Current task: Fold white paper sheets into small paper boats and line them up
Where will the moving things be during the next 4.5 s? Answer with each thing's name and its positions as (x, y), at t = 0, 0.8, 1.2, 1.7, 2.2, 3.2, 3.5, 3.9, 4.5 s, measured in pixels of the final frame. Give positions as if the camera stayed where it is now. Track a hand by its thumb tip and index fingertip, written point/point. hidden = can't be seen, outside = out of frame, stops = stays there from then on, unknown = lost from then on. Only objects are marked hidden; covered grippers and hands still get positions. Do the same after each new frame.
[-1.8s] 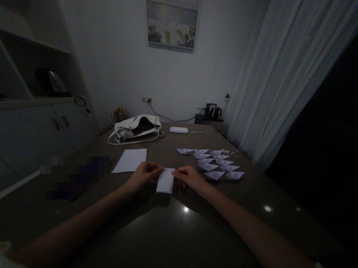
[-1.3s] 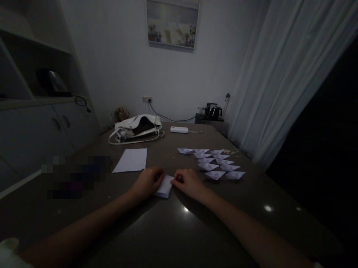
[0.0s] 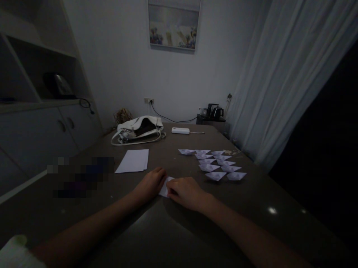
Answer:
right hand: (170, 195)/(171, 195) (174, 184)/(173, 183) (173, 190)/(174, 183) (173, 190)/(172, 178) (173, 188)/(173, 179) (178, 175)/(175, 174) (175, 179)/(176, 179) (171, 195)/(173, 191) (174, 184)/(175, 183)

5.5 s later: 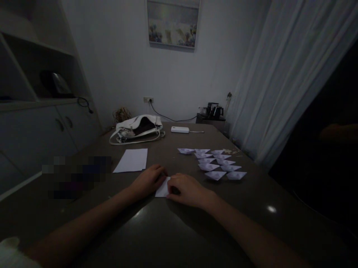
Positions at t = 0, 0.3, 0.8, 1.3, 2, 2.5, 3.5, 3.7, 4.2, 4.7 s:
folded white paper sheet: (163, 189) (162, 189) (167, 190) (168, 186) (171, 181) (172, 182) (173, 188) stops
left hand: (164, 177)/(167, 176) (166, 176)/(164, 178) (170, 172)/(170, 173) (170, 179)/(171, 171) (170, 172)/(171, 169) (170, 173)/(167, 170) (168, 183)/(173, 181) (168, 185)/(173, 184) (169, 187)/(174, 185) (169, 189)/(174, 188)
right hand: (168, 199)/(171, 193) (168, 198)/(171, 195) (171, 182)/(173, 184) (169, 176)/(171, 175) (173, 173)/(172, 170) (173, 176)/(176, 170) (176, 180)/(176, 177) stops

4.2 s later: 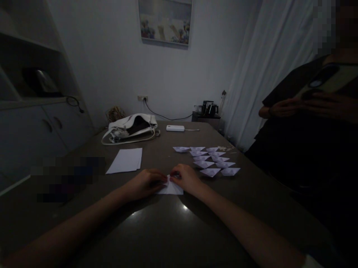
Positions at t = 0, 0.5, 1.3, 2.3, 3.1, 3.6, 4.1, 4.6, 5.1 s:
folded white paper sheet: (169, 187) (170, 187) (171, 187) (171, 188) (169, 188) (168, 188) (164, 188) (161, 188) (161, 188)
left hand: (164, 186)/(170, 184) (164, 187)/(169, 186) (165, 187)/(169, 187) (165, 187)/(170, 187) (165, 186)/(170, 187) (164, 183)/(169, 187) (162, 182)/(164, 179) (157, 187)/(165, 174) (157, 187)/(161, 178)

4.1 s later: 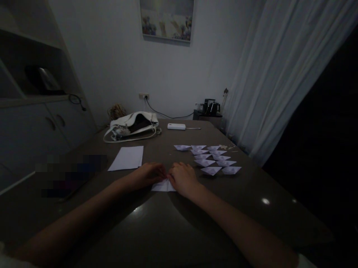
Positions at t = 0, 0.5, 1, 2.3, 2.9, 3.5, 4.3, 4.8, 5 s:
left hand: (163, 179)/(165, 176) (158, 184)/(166, 172) (157, 184)/(162, 175) (159, 183)/(157, 183) (165, 173)/(166, 174) (153, 178)/(154, 178) (163, 175)/(164, 175) (155, 185)/(162, 174) (156, 186)/(165, 174)
right hand: (169, 175)/(170, 176) (167, 176)/(168, 175) (167, 172)/(167, 174) (168, 180)/(170, 180) stops

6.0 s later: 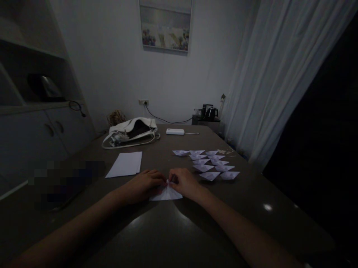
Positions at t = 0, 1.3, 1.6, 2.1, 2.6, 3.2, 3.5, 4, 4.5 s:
right hand: (171, 184)/(169, 182) (172, 182)/(168, 184) (172, 182)/(169, 182) (170, 180)/(169, 181) (172, 182)/(172, 180) (179, 193)/(180, 189) (180, 192)/(181, 190) (168, 179)/(169, 177) (177, 188)/(179, 184)

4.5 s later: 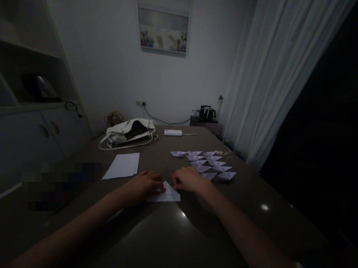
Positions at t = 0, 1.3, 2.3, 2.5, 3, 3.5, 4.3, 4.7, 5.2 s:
left hand: (159, 191)/(164, 193) (160, 192)/(165, 193) (159, 191)/(165, 193) (157, 190)/(165, 193) (160, 191)/(165, 193) (160, 191)/(165, 193) (162, 203)/(166, 194) (161, 200)/(165, 197) (162, 191)/(164, 195)
right hand: (175, 189)/(177, 185) (175, 195)/(178, 190) (170, 187)/(174, 185) (168, 193)/(171, 188) (179, 195)/(180, 192) (175, 183)/(169, 185) (173, 198)/(169, 192) (170, 199)/(169, 194) (167, 192)/(167, 191)

